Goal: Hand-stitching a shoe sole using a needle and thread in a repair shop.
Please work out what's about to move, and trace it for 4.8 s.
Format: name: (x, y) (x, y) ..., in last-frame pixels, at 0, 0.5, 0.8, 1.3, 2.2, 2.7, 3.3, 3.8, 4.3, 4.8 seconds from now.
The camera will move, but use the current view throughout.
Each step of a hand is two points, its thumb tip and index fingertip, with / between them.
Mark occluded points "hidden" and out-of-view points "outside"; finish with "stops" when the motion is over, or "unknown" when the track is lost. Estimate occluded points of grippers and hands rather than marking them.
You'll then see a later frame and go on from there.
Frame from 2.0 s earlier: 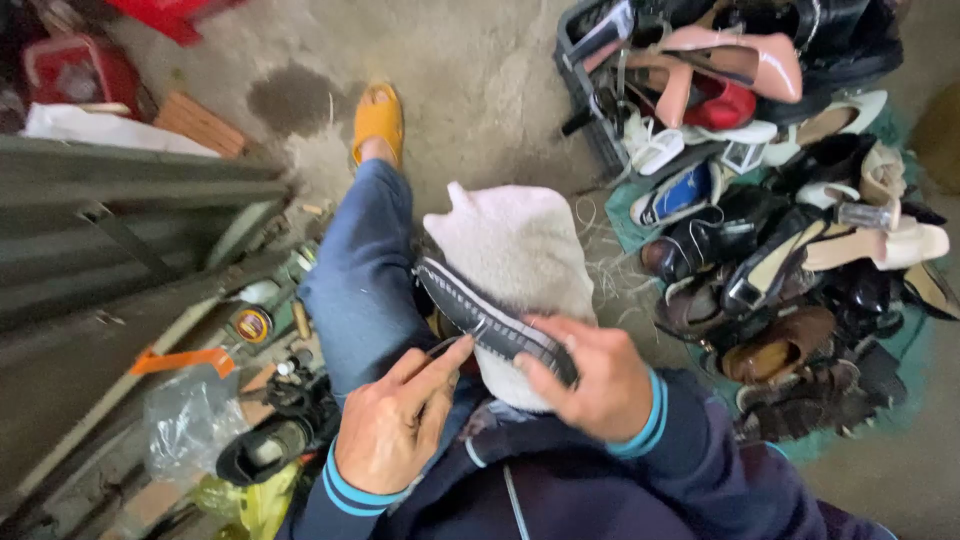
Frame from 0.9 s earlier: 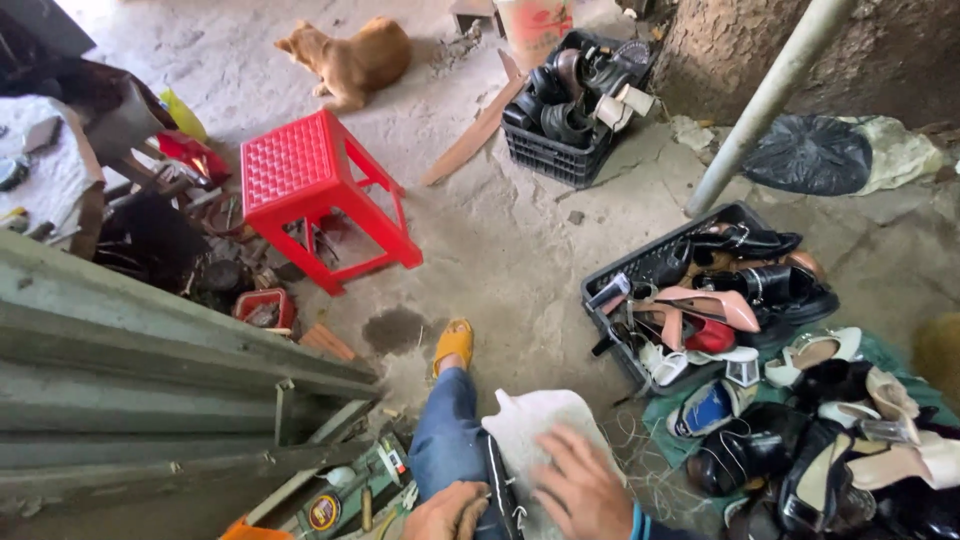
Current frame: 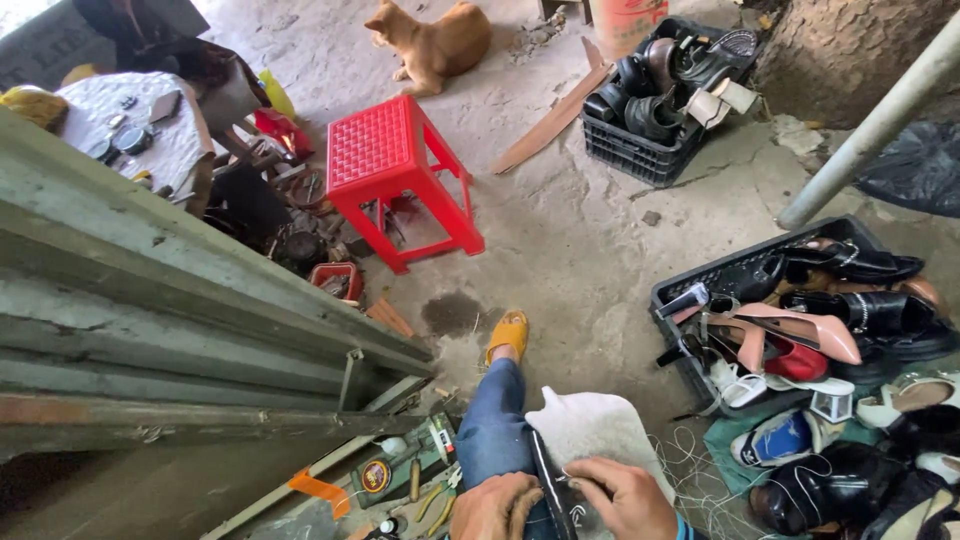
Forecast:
black shoe sole with white stitching: (550, 486) (550, 485) (545, 486) (543, 480) (585, 489) (579, 489) (586, 482) (582, 492) (572, 498) (585, 493)
stitching awl needle: hidden (524, 499) hidden hidden (548, 502) (511, 527) (535, 521) (552, 516) (559, 527) (577, 510)
white thread: (571, 492) (569, 500) (513, 505) (565, 502) (561, 501) (541, 503) outside (557, 511) (606, 483) (493, 523)
left hand: (541, 489)/(543, 492) (541, 500)/(499, 521) (504, 512)/(494, 482) (513, 492)/(521, 490) (556, 498)/(547, 492) outside outside (552, 524)/(549, 509) outside/(564, 513) (581, 528)/(581, 499)
right hand: (575, 482)/(567, 470) (575, 495)/(563, 453) (587, 504)/(562, 492) (582, 510)/(551, 477) (613, 518)/(614, 509) (609, 517)/(617, 521) (624, 506)/(640, 530) outside/(619, 529) (690, 497)/(658, 498) outside

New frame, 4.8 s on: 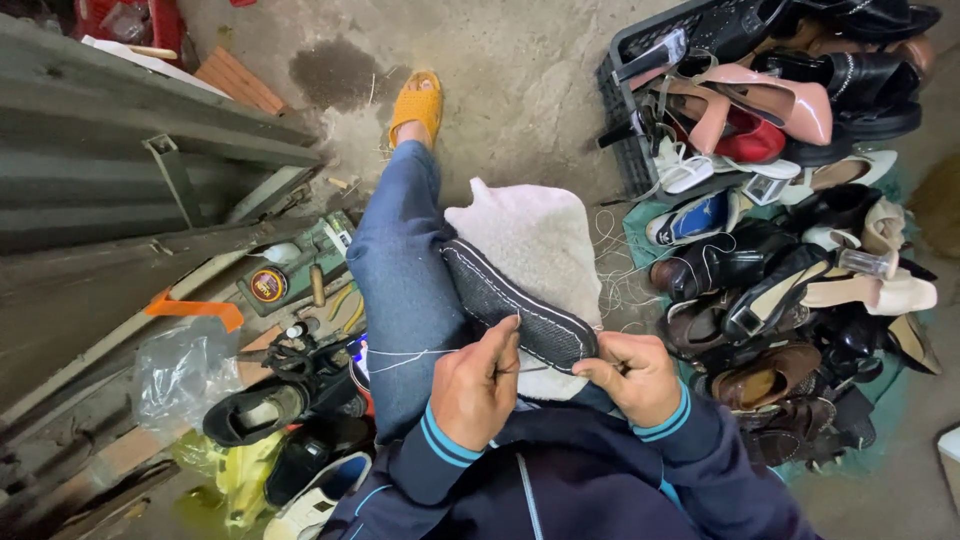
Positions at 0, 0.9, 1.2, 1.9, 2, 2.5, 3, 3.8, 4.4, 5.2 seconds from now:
black shoe sole with white stitching: (519, 310) (516, 309) (519, 301) (526, 299) (527, 298) (524, 295) (493, 313) (482, 307) (481, 316) (488, 306)
stitching awl needle: (510, 330) (508, 331) (517, 316) (536, 310) (536, 309) (511, 316) (492, 317) (465, 318) stops
white thread: (413, 355) (405, 355) (405, 355) (449, 334) (450, 333) (472, 320) (487, 322) (509, 326) (514, 310) (505, 304)
left hand: (513, 346)/(515, 319) (508, 347)/(512, 319) (509, 333)/(516, 309) (507, 351)/(528, 312) (508, 349)/(528, 311) (480, 356)/(507, 313) (457, 340)/(481, 316) (448, 331)/(470, 310) (446, 331)/(469, 313) (458, 330)/(479, 311)
right hand: (579, 365)/(626, 374) (556, 344)/(554, 304) (587, 288)/(589, 336) (610, 281)/(626, 320) (609, 282)/(620, 321) (548, 328)/(562, 312) (514, 339)/(512, 326) (516, 321)/(515, 315) (539, 313)/(535, 326) (515, 309)/(498, 289)

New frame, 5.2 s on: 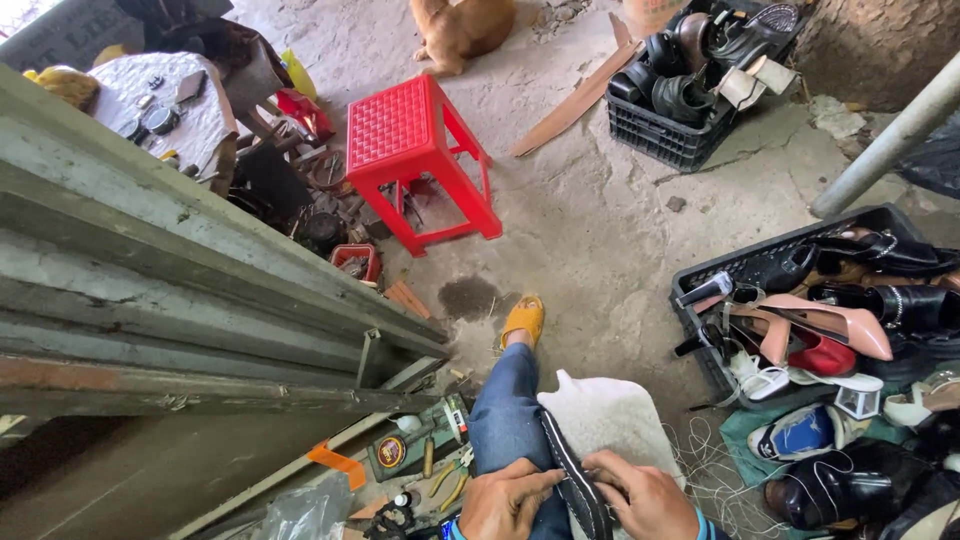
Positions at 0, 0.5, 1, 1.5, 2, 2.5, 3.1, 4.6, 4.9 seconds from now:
black shoe sole with white stitching: (574, 474) (571, 479) (567, 482) (575, 469) (593, 466) (588, 466) (590, 468) (597, 476) (599, 471)
stitching awl needle: (558, 480) (541, 492) (524, 503) (532, 486) (504, 499) (580, 508) (570, 502) (589, 497) (592, 496)
white thread: (591, 480) (593, 476) (574, 486) (550, 479) (556, 484) (568, 497) (582, 488) (667, 469) (661, 484)
left hand: (546, 486)/(565, 473) (569, 497)/(547, 494) (537, 509)/(521, 451) (556, 485)/(533, 430) (519, 489)/(515, 474) (597, 508)/(581, 529) (583, 502)/(587, 504) (583, 524)/(591, 490) (583, 524)/(595, 487)
right hand: (601, 487)/(585, 463) (614, 481)/(600, 443) (623, 505)/(602, 506) (577, 508)/(582, 460) (621, 485)/(619, 494) (615, 490)/(622, 500) (621, 487)/(625, 503) (722, 447)/(729, 461) (719, 461)/(713, 494)

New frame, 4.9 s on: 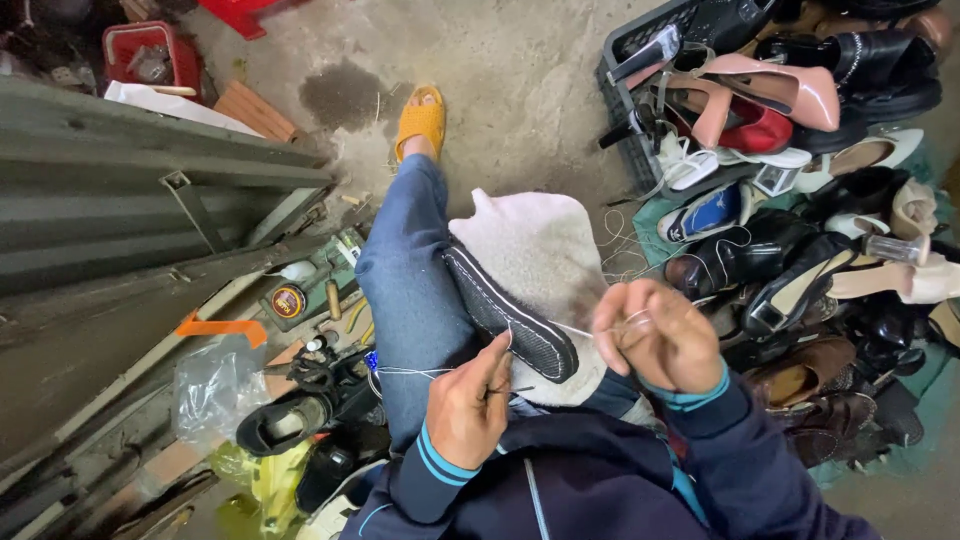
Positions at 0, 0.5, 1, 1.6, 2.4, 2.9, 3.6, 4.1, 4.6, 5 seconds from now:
black shoe sole with white stitching: (511, 314) (509, 316) (517, 305) (514, 306) (504, 311) (477, 331) stops
stitching awl needle: (506, 341) (503, 342) (470, 331) (515, 320) (495, 336) (459, 343) (460, 344) (458, 345) (387, 382) (406, 406)
white thread: (582, 330) (574, 349) (499, 327) (462, 340) (473, 336) (529, 324) (520, 352) (497, 336) (453, 348) (474, 347)
left hand: (497, 369)/(508, 333) (500, 363)/(507, 334) (466, 356)/(474, 321) (495, 360)/(503, 325) (461, 367)/(489, 331) (445, 358)/(453, 345) (446, 361)/(457, 343) (444, 362)/(454, 346) (426, 380)/(375, 412) (434, 397)/(415, 417)
right hand: (649, 299)/(638, 333) (542, 386)/(555, 352) (564, 320)/(568, 327) (566, 312)/(574, 332) (526, 354)/(537, 330) (579, 299)/(574, 313) (550, 357)/(532, 363) (505, 348)/(490, 320) (513, 346)/(504, 322) (551, 361)/(532, 371)

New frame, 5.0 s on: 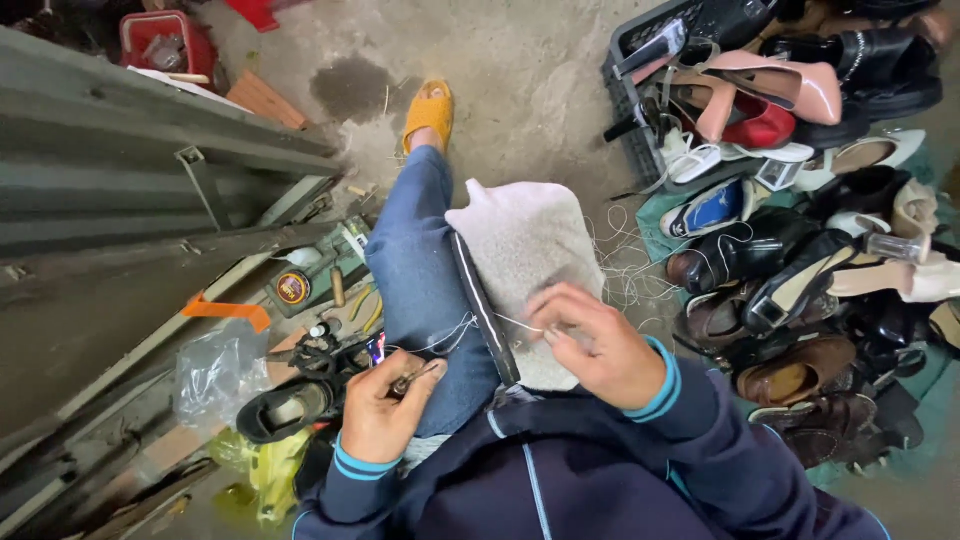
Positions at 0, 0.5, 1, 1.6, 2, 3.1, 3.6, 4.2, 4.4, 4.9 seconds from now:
black shoe sole with white stitching: (483, 307) (483, 302) (498, 295) (509, 284) stops
stitching awl needle: (411, 376) (443, 376) (476, 321) (346, 376) (266, 384) (535, 339) (534, 312) (519, 302) (522, 299) (514, 307)
white thread: (480, 320) (454, 329) (484, 312) (441, 324) (442, 310) (624, 308) (431, 354) (423, 346) (425, 345) (400, 346)
left hand: (439, 368)/(420, 388) (473, 364)/(453, 390) (483, 327)/(469, 331) (356, 388)/(361, 385) (279, 364)/(262, 356) (532, 366)/(540, 325) (522, 372)/(542, 327) (500, 349)/(505, 308) (500, 340)/(511, 305) (487, 348)/(508, 307)
right hand: (557, 333)/(537, 342) (489, 387)/(499, 299) (530, 354)/(565, 350) (557, 331)/(599, 330) (560, 324)/(599, 328) (715, 249)/(696, 295) (573, 333)/(608, 342) (585, 313)/(605, 328) (584, 313)/(611, 331) (555, 325)/(564, 316)

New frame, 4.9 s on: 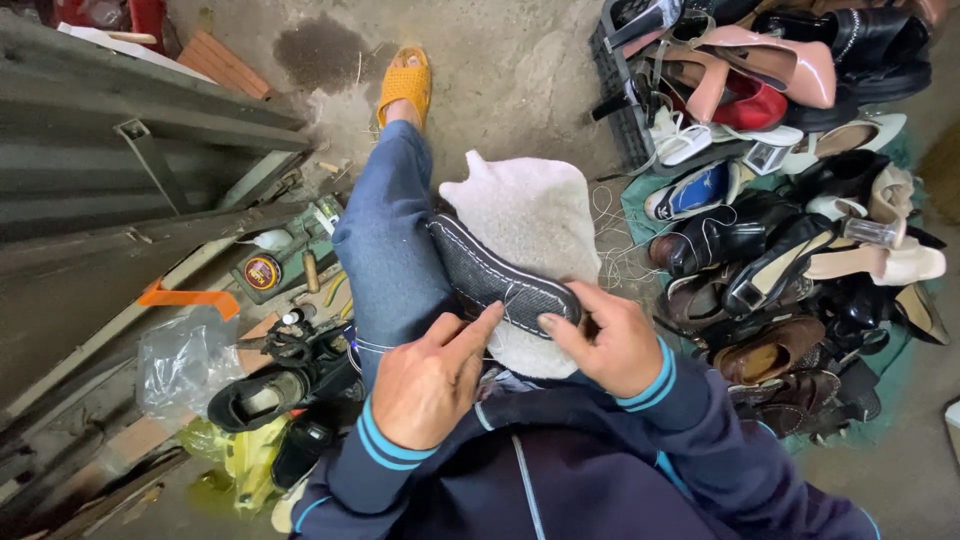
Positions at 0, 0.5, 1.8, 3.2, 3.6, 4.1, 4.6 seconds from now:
black shoe sole with white stitching: (504, 279) (483, 284) (463, 285) (462, 289) (456, 290) (470, 280) (483, 272)
stitching awl needle: (504, 303) (481, 314) (443, 318) (403, 379) (432, 353) (454, 326) (451, 393)
white thread: (382, 347) hidden (487, 319) (463, 322) (457, 327) (469, 315) (479, 311)
left hand: (475, 346)/(497, 303) (462, 339)/(495, 308) (428, 332)/(437, 319) (430, 373)/(396, 402) (447, 354)/(442, 352) (455, 324)/(445, 342) (490, 402)/(470, 408)
right hand: (546, 320)/(554, 310) (502, 332)/(515, 313) (506, 337)/(502, 330) (541, 343)/(530, 349) (483, 398)/(485, 306) (491, 345)/(522, 326) (529, 318)/(551, 308)

